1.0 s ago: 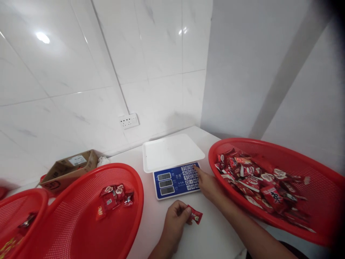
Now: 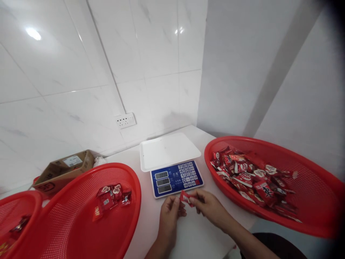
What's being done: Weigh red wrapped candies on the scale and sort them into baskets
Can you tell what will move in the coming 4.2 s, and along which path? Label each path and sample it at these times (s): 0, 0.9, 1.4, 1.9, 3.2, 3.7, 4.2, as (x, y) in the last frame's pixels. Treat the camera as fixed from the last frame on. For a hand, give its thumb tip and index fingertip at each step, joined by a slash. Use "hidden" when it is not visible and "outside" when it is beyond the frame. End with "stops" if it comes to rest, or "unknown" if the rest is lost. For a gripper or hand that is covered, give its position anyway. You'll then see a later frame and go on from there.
small red wrapped candy: (187, 199) (165, 138) stops
square red candy packet: hidden hidden hidden (252, 198) (174, 148) stops
white and red candy packet: hidden hidden hidden (232, 190) (188, 213) (191, 216) (189, 200)
left hand: (179, 198)/(181, 203) (184, 199)/(185, 205) (186, 201)/(186, 206) (190, 209)/(193, 202) (191, 206)/(186, 208) (189, 203)/(189, 212) (177, 197)/(185, 199)
right hand: (188, 196)/(190, 200) (252, 195)/(228, 180) (248, 181)/(244, 184) (239, 191)/(229, 178) (191, 209)/(190, 215) (191, 211)/(196, 219) (191, 195)/(189, 196)

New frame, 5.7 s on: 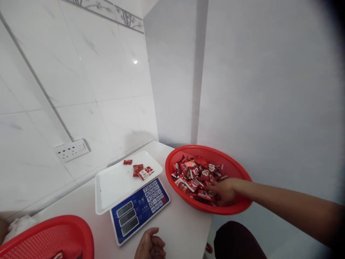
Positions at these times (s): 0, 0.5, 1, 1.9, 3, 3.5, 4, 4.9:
red candy packet with white logo: hidden (204, 171) (186, 152) (128, 164) (120, 177) stops
red candy packet with white lettering: hidden hidden hidden hidden hidden hidden (206, 175) (125, 180)
right hand: (223, 208)/(205, 190) (202, 178)/(202, 178) (179, 161)/(180, 159) (123, 167)/(126, 167) unknown

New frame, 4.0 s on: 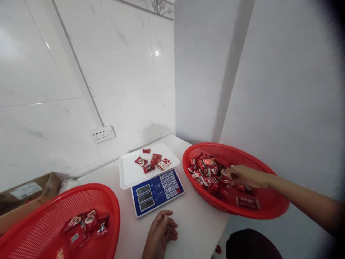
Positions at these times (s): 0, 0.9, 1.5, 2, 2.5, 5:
red candy packet with white lettering: (227, 173) (147, 169) stops
small red candy with yellow print: hidden hidden (170, 222) (165, 226) (149, 220) (167, 229)
left hand: (168, 215)/(171, 214) (161, 211)/(170, 213) (167, 218)/(169, 212) (163, 214)/(166, 214) (142, 209)/(129, 208) (172, 219)/(172, 221)
right hand: (234, 183)/(234, 182) (162, 161)/(160, 158) (169, 226)/(158, 216) (183, 198)/(183, 186) (175, 178)/(175, 172) (130, 171)/(135, 174)

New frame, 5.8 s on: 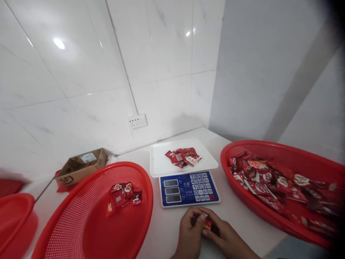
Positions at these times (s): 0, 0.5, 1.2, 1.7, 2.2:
small red candy with yellow print: (207, 224) (211, 227) (215, 226) (214, 224) (213, 220)
left hand: (205, 215)/(207, 219) (206, 216)/(202, 214) (211, 219)/(206, 216) (213, 221)/(209, 215) (199, 229)/(201, 208)
right hand: (202, 228)/(195, 207) (207, 231)/(196, 214) (214, 230)/(202, 221) (213, 228)/(201, 217) (212, 223)/(202, 213)

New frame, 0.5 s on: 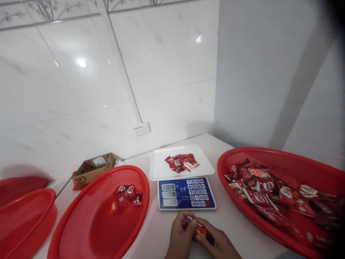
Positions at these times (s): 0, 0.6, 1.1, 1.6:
small red candy with yellow print: (201, 231) (203, 230) (203, 227) (203, 224)
left hand: (196, 219)/(194, 218) (199, 222)/(198, 220) (201, 224)/(199, 219) (188, 231)/(192, 211)
right hand: (196, 234)/(188, 217) (201, 232)/(192, 224) (200, 230)/(192, 221) (201, 226)/(194, 218)

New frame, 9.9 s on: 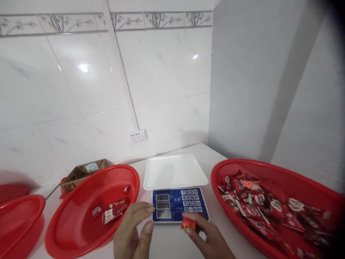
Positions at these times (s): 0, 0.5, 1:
small red candy with yellow print: (189, 224) (175, 199) (161, 175)

